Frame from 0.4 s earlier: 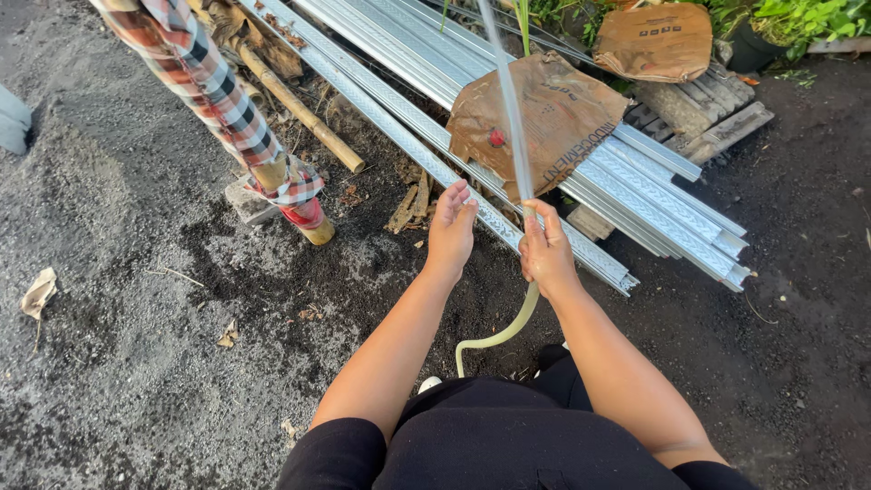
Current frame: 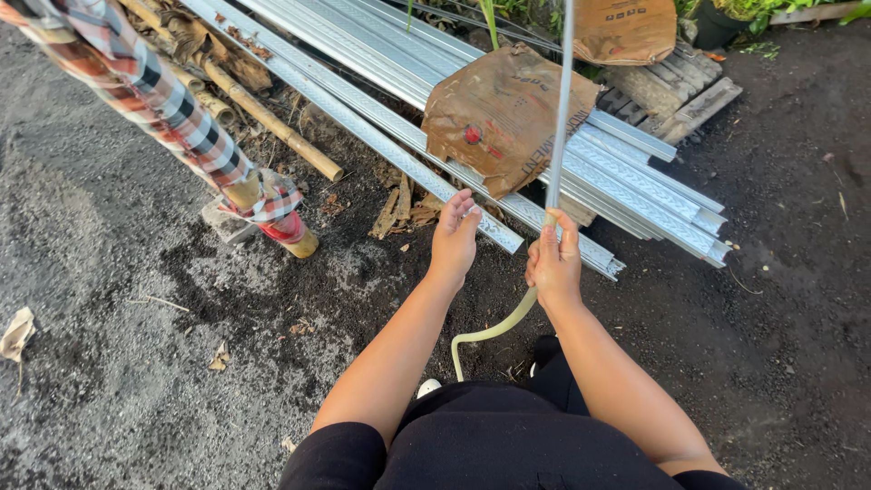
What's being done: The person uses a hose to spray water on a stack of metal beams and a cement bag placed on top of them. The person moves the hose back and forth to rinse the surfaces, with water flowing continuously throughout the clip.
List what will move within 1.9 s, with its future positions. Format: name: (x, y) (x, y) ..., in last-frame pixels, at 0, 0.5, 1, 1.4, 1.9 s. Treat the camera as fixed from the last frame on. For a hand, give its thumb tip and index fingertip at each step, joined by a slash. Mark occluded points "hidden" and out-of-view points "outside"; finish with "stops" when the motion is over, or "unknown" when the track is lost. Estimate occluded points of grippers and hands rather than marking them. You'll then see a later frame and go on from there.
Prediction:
pale yellow water hose: (514, 318) (535, 325) (552, 336) (557, 351) (576, 367)
left hand: (476, 211)/(470, 193) (512, 220)/(509, 198) (543, 233)/(541, 212) (546, 241)/(547, 217) (566, 255)/(570, 233)
right hand: (547, 227)/(546, 213) (574, 238)/(571, 224) (619, 257)/(622, 240) (628, 270)/(632, 251) (686, 301)/(695, 281)

